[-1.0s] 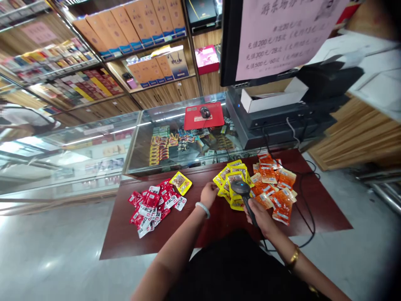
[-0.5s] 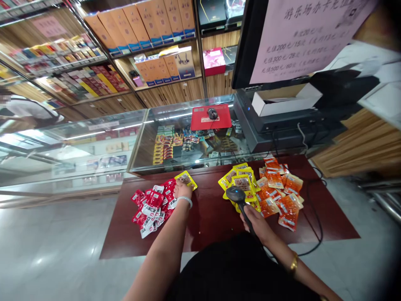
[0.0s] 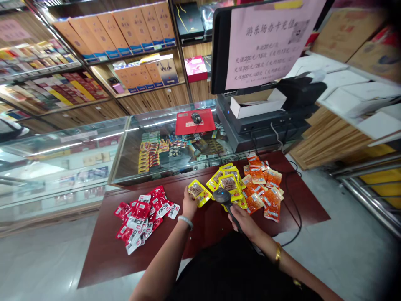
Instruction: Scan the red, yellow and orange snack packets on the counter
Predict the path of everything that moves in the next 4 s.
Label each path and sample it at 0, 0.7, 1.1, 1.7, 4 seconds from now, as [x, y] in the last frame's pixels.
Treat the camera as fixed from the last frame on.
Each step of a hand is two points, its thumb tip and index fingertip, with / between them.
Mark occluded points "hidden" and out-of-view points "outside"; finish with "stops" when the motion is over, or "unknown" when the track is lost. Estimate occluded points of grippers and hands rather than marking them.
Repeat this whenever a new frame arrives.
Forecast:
black handheld barcode scanner: [224, 199] [248, 198] [252, 193] [225, 200] [197, 193]
yellow snack packet: [199, 192] [229, 185] [235, 180] [234, 186] [234, 186]
red and white snack packet: [172, 210] [172, 210] [172, 210] [172, 210] [192, 199]
left hand: [198, 198]/[186, 187] [229, 198]/[220, 180] [235, 194]/[226, 177] [201, 206]/[196, 196] [193, 199]/[195, 199]
right hand: [230, 206]/[231, 215] [257, 206]/[255, 216] [261, 201]/[258, 210] [233, 208]/[235, 217] [203, 198]/[205, 206]

